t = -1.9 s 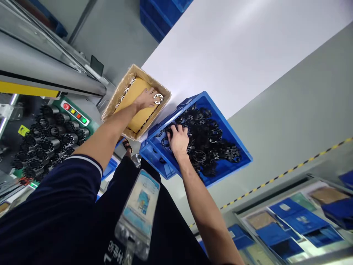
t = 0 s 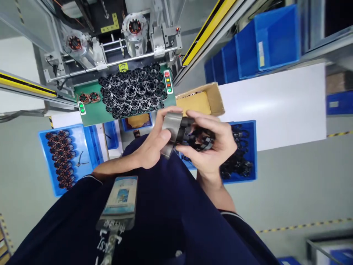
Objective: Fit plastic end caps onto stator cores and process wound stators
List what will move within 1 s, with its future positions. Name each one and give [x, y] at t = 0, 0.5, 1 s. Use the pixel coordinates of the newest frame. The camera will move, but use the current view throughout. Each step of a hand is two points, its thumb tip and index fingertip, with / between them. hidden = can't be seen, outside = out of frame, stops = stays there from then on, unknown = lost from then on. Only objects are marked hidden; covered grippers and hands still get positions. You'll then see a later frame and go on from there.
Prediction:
silver metal stator core: [172, 127] [164, 126] [156, 125]
silver metal stator core: [167, 150] [160, 149] [154, 147]
black plastic end caps: [196, 135] [184, 135] [179, 136]
right hand: [167, 150]/[195, 122] [156, 147]/[180, 114] [153, 148]/[176, 118]

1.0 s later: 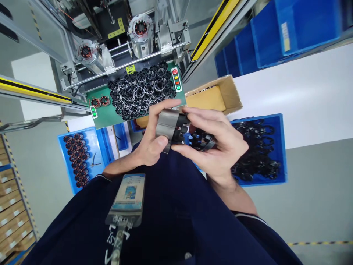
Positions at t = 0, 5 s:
right hand: [165, 148]/[190, 116] [188, 156]/[190, 153]

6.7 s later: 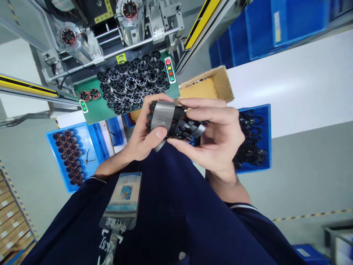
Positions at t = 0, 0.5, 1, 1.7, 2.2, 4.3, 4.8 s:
silver metal stator core: [163, 118] [183, 125] [189, 123] [188, 119] [174, 120] [144, 94] [121, 108]
silver metal stator core: [160, 144] hidden hidden hidden [157, 150] [159, 135] [147, 133]
black plastic end caps: [151, 116] [166, 124] [172, 124] [169, 119] [159, 119] [131, 101] hidden
black plastic end caps: [188, 125] [203, 133] [213, 130] [216, 128] [203, 133] [187, 142] [167, 144]
left hand: [160, 132]/[168, 101] [181, 156]/[187, 108] [194, 155]/[188, 117] [185, 147]/[181, 104] [164, 146]/[179, 114] [124, 83]/[165, 95] unknown
right hand: [163, 149]/[188, 114] [167, 158]/[210, 127] [176, 157]/[208, 112] [179, 158]/[216, 113] [168, 149]/[193, 120] [173, 169]/[199, 140] [152, 160]/[174, 134]

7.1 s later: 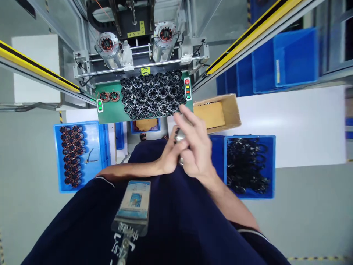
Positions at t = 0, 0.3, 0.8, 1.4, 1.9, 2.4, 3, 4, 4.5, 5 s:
silver metal stator core: [180, 135] [165, 133] [143, 148] [130, 101] [132, 99] [132, 101] [134, 99] hidden hidden hidden
silver metal stator core: [181, 159] [165, 152] [155, 138] [167, 130] [178, 119] [160, 115] [141, 108] hidden hidden hidden
yellow-brown divider sheet: [210, 116] [210, 116] [210, 116] [210, 116] [210, 116] [210, 116] [210, 116] [210, 116] [210, 116] [215, 124]
left hand: [183, 129]/[186, 134] [166, 129]/[171, 130] [148, 131]/[152, 134] [133, 106]/[130, 97] [135, 103]/[133, 94] [137, 107]/[133, 95] [136, 102]/[135, 93] unknown
right hand: [188, 165]/[193, 117] [166, 149]/[165, 115] [146, 143]/[150, 132] [161, 133]/[168, 125] [173, 124]/[178, 109] [157, 121]/[158, 110] [138, 112]/[139, 103] unknown

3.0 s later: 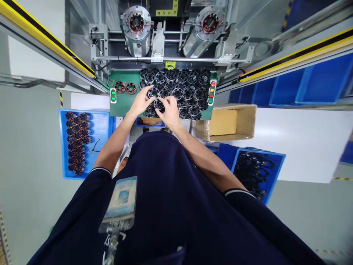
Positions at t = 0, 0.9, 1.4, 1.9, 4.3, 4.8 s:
yellow-brown divider sheet: [223, 122] [223, 122] [223, 122] [228, 131] [144, 123] [144, 123]

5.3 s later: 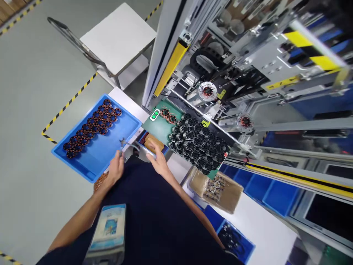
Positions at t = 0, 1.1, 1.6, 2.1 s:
blue-handled wire cutters: [125, 144] [270, 133] [267, 130] [266, 127]
right hand: [147, 154]/[149, 144] [268, 139]/[262, 130] [262, 134]/[257, 127] [257, 129]/[261, 127]

